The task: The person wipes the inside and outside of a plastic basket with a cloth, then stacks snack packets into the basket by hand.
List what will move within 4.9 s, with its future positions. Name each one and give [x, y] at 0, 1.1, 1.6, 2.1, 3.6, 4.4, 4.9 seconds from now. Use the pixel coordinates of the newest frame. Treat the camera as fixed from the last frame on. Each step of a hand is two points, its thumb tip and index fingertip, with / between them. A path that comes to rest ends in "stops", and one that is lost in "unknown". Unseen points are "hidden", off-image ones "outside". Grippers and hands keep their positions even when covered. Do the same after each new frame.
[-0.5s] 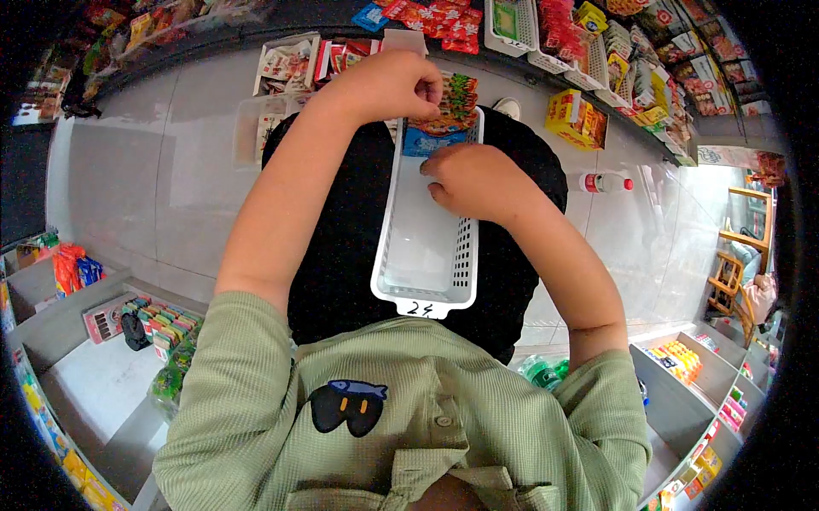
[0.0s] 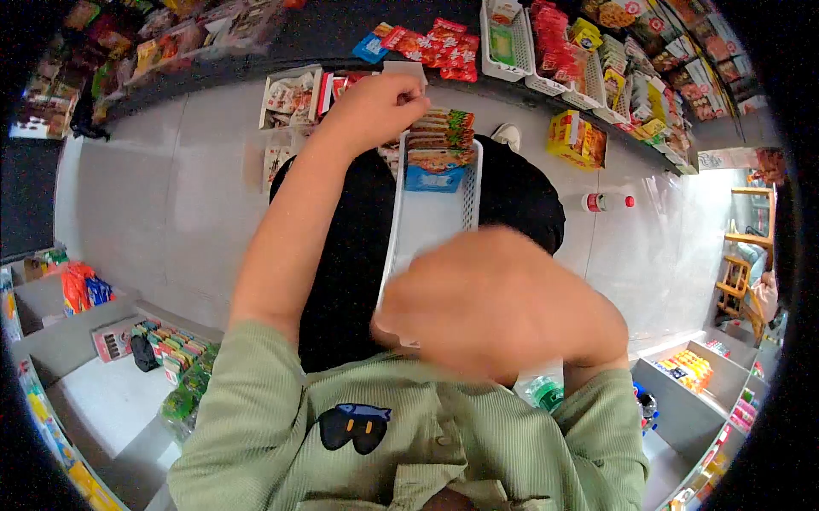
blue and orange snack packet: [372, 45] [372, 45] [376, 36] [374, 41] [452, 163] [443, 175] [440, 177]
left hand: [426, 105]/[411, 107] [357, 57]/[352, 61] [380, 55]/[356, 43] [376, 52]/[361, 51] [425, 129]/[422, 127] [423, 144]/[416, 144] [423, 169]/[414, 160]
right hand: [433, 344]/[401, 325] [495, 50]/[490, 54] [419, 51]/[417, 44] [412, 53]/[408, 46] [486, 142]/[479, 134] [471, 166]/[472, 161] [468, 181]/[469, 173]

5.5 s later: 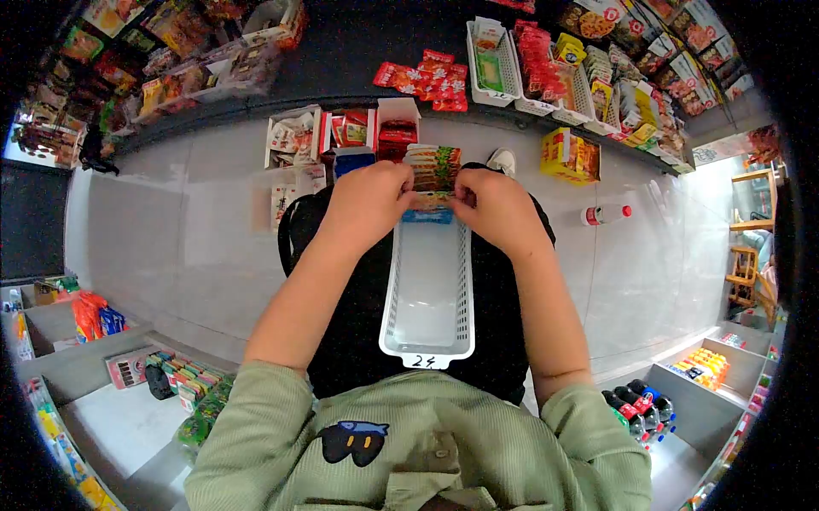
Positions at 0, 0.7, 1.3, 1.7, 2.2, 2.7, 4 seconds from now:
left hand: [412, 198]/[402, 188] [422, 202]/[406, 192] [428, 180]/[401, 195] [423, 171]/[403, 182] [416, 183]/[412, 171] [413, 196]/[413, 190] [418, 191]/[412, 180]
right hand: [460, 203]/[469, 195] [457, 198]/[464, 192] [456, 193]/[467, 190] [455, 191]/[467, 190] [457, 190]/[465, 188] [466, 188]/[459, 181] [465, 185]/[462, 182]

